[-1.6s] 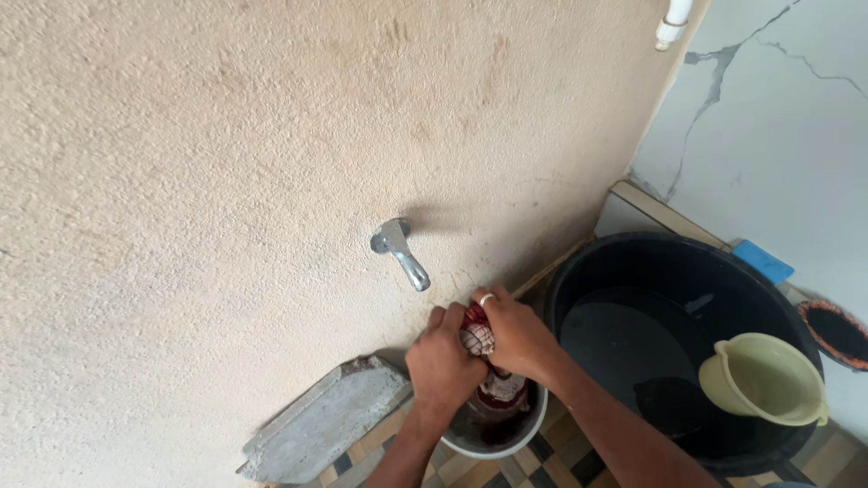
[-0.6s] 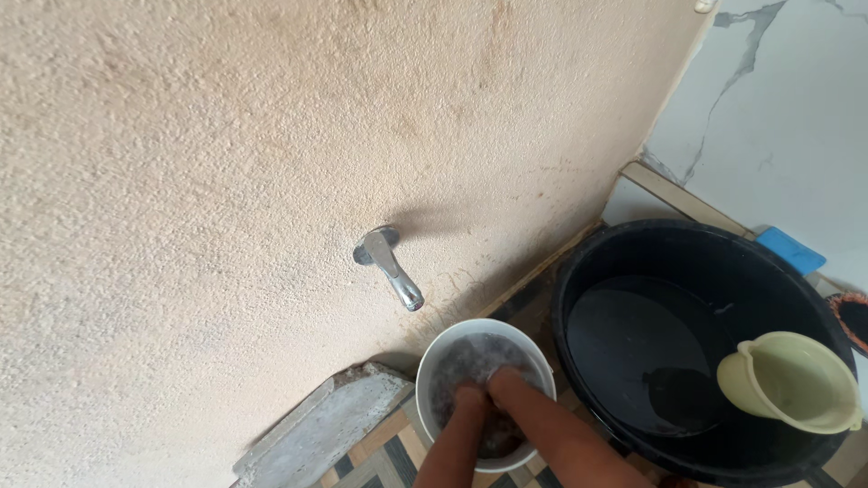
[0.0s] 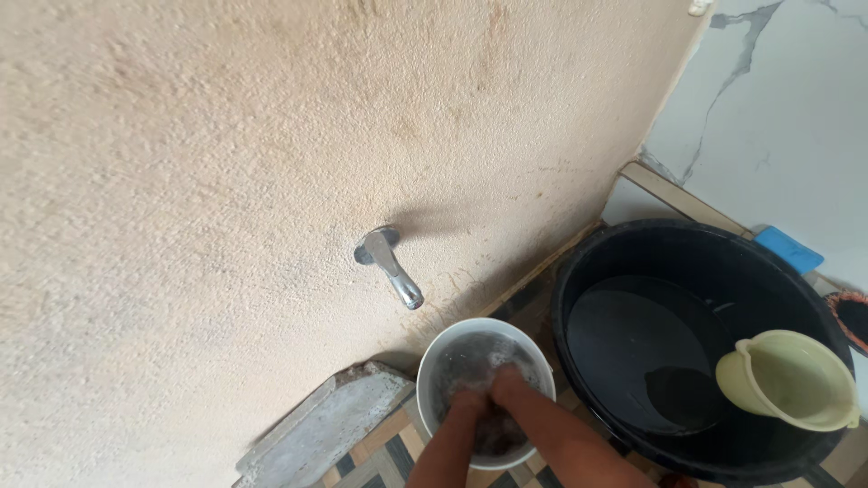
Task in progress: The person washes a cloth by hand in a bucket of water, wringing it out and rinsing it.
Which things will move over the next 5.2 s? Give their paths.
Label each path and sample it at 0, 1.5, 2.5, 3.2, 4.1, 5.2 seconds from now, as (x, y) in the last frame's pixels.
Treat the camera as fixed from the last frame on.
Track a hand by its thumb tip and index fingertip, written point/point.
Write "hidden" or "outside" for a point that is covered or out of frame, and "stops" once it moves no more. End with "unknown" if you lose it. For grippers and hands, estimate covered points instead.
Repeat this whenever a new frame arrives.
red and beige striped cloth: (495, 426) (473, 388) (494, 427) (481, 401) (467, 383) (492, 334)
left hand: (495, 409)/(488, 396) (458, 363)/(453, 331) (493, 426)/(483, 392) (479, 374)/(465, 357) (475, 359)/(481, 315) (457, 414)/(438, 324)
right hand: (494, 397)/(495, 388) (469, 357)/(456, 314) (515, 410)/(509, 403) (487, 378)/(480, 366) (472, 401)/(449, 323) (513, 274)/(494, 260)

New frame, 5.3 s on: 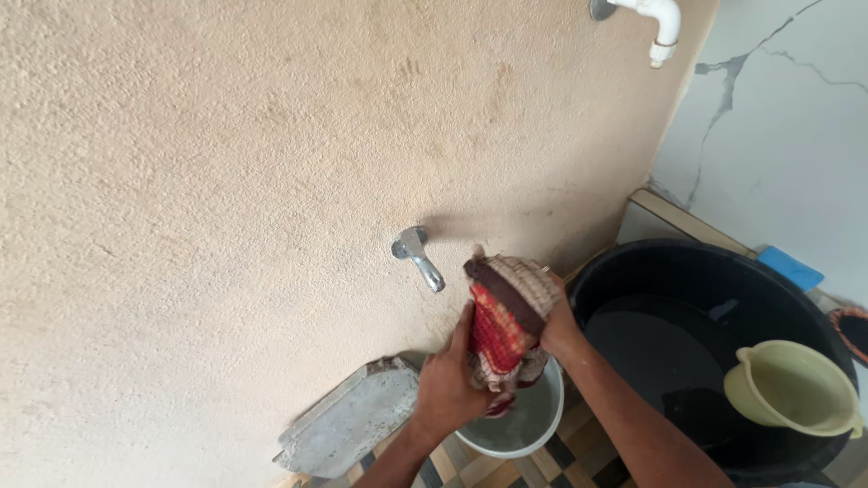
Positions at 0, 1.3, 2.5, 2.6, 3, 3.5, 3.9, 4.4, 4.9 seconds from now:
red and beige striped cloth: (507, 323) (491, 344) (526, 340) (526, 339) (568, 321) (621, 322) (645, 339) (674, 350) (722, 350)
left hand: (507, 391)/(464, 299) (500, 343)/(494, 312) (536, 292)/(519, 268) (544, 287)/(525, 263) (614, 253)/(586, 217) (646, 246)/(602, 227) (670, 269)/(605, 245) (722, 269)/(706, 263) (701, 306)/(700, 266)
right hand: (531, 273)/(512, 265) (512, 335)/(511, 279) (599, 374)/(512, 358) (588, 391)/(511, 363) (557, 363)/(558, 329) (636, 344)/(631, 327) (646, 354)/(652, 355) (665, 377)/(641, 375) (710, 369)/(668, 359)

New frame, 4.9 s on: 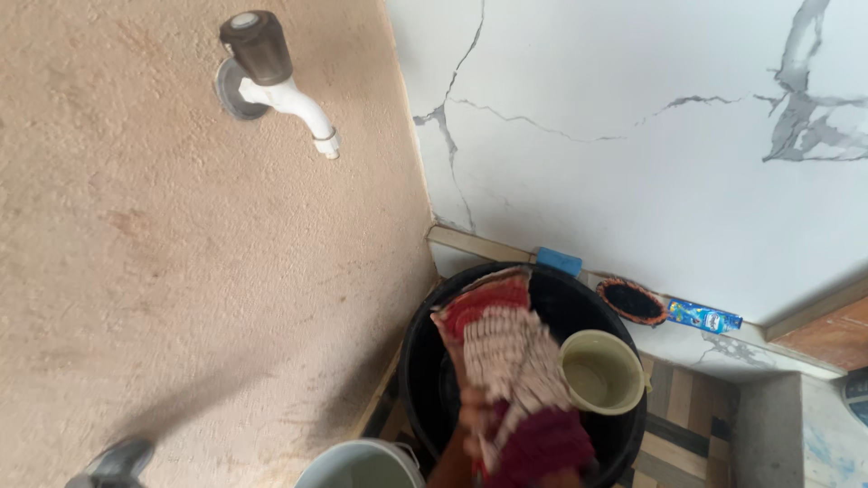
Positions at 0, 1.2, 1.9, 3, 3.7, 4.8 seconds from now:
red and beige striped cloth: (513, 373) (529, 370) (483, 327) (504, 353) (503, 367) (504, 390)
left hand: (480, 339)/(467, 295) (472, 309)/(496, 300) (446, 322)/(439, 296) (468, 353)/(456, 315) (460, 373)/(454, 318) (425, 361)/(432, 318)
right hand: (509, 399)/(479, 396) (612, 421)/(545, 405) (492, 371)/(500, 331) (515, 403)/(527, 355) (520, 419)/(520, 363) (539, 410)/(505, 343)

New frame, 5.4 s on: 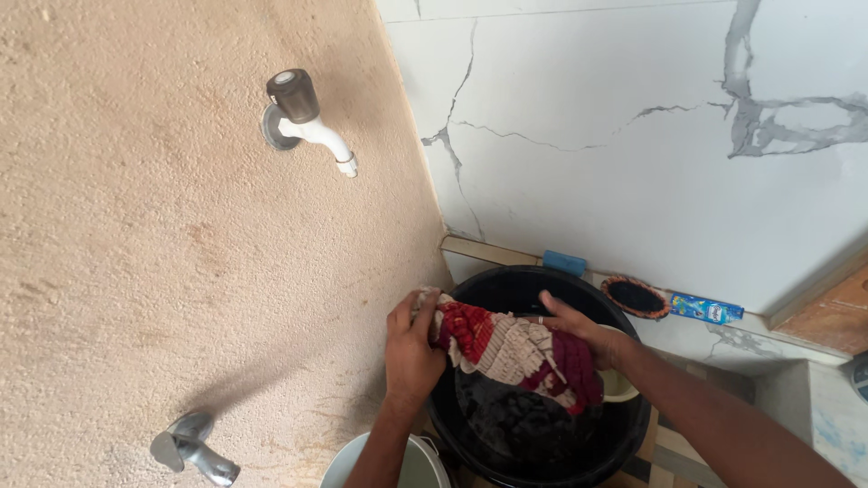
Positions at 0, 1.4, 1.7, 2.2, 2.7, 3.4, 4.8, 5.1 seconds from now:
red and beige striped cloth: (513, 350) (473, 329) (469, 346) (459, 365) (471, 372) (510, 349) (479, 338) (480, 321)
left hand: (432, 338)/(434, 292) (399, 310)/(399, 295) (431, 289)/(440, 269) (405, 286)/(424, 278) (459, 309)/(450, 295) (520, 303)/(491, 284) (384, 272)/(434, 282) (401, 285)/(427, 280)
right hand: (546, 307)/(513, 326) (513, 348)/(465, 369) (525, 365)/(455, 393) (522, 400)/(471, 413) (489, 431)/(470, 380) (503, 407)/(494, 353) (502, 343)/(524, 333) (504, 296)/(533, 300)

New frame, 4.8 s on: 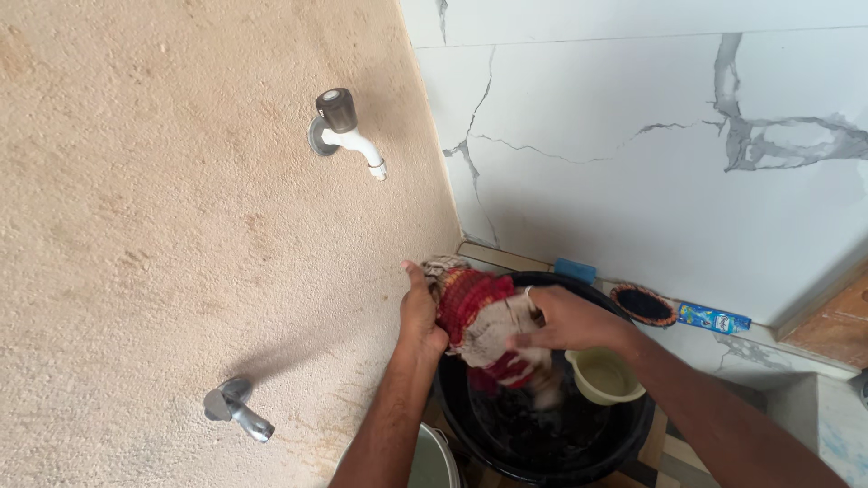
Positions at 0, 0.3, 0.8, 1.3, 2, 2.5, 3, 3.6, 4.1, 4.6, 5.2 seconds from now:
red and beige striped cloth: (488, 323) (490, 309) (505, 334) (478, 321) (442, 324) (482, 344) (483, 321) (540, 331) (533, 339) (512, 346) (500, 311)
left hand: (408, 262)/(451, 275) (421, 275)/(444, 273) (475, 312)/(464, 282) (443, 272)/(443, 251) (392, 234)/(399, 222) (382, 284)/(390, 274) (387, 282)/(376, 282) (503, 361)/(473, 305) (470, 342)/(474, 330) (443, 314)/(431, 317) (454, 309)/(446, 312)
right hand: (508, 325)/(529, 320) (511, 285)/(537, 290) (519, 218)/(512, 225) (527, 215)/(521, 228) (488, 349)/(479, 334) (525, 279)/(520, 278) (566, 238)/(563, 228) (546, 242)/(538, 230) (554, 256)/(545, 245) (559, 299)/(556, 282) (548, 299)/(544, 281)

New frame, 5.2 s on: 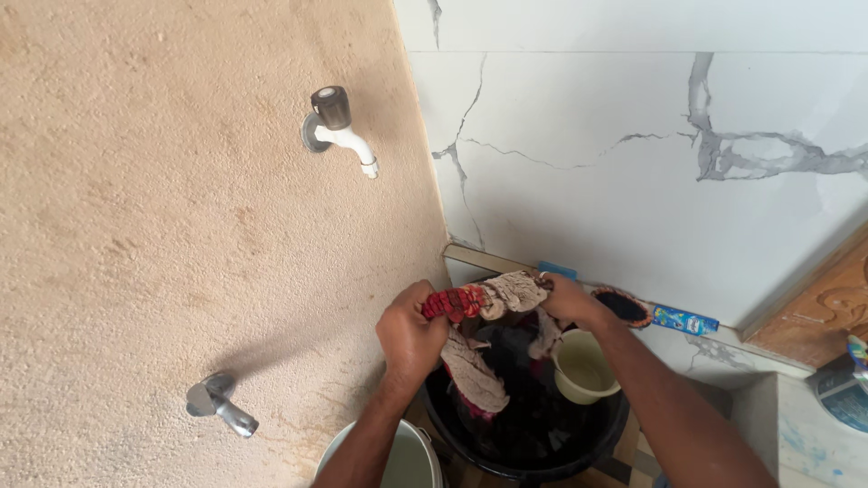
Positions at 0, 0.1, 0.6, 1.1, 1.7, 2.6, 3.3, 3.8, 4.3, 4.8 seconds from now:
red and beige striped cloth: (486, 309) (486, 309) (489, 332) (451, 233) (480, 304) (503, 334) (515, 277) (512, 299) (520, 287) (528, 311)
left hand: (441, 305)/(433, 308) (442, 308)/(433, 311) (420, 304)/(408, 317) (380, 222)/(376, 217) (423, 261)/(416, 262) (451, 264)/(438, 282) (436, 257)/(418, 273) (437, 273)/(424, 288) (518, 291)/(492, 240) (493, 297)/(505, 277)
right hand: (533, 298)/(528, 281) (528, 297)/(525, 294) (539, 294)/(538, 265) (514, 206)/(509, 166) (531, 234)/(535, 212) (536, 265)/(537, 240) (562, 243)/(570, 211) (558, 243)/(571, 221) (509, 252)/(525, 225) (550, 241)/(572, 203)

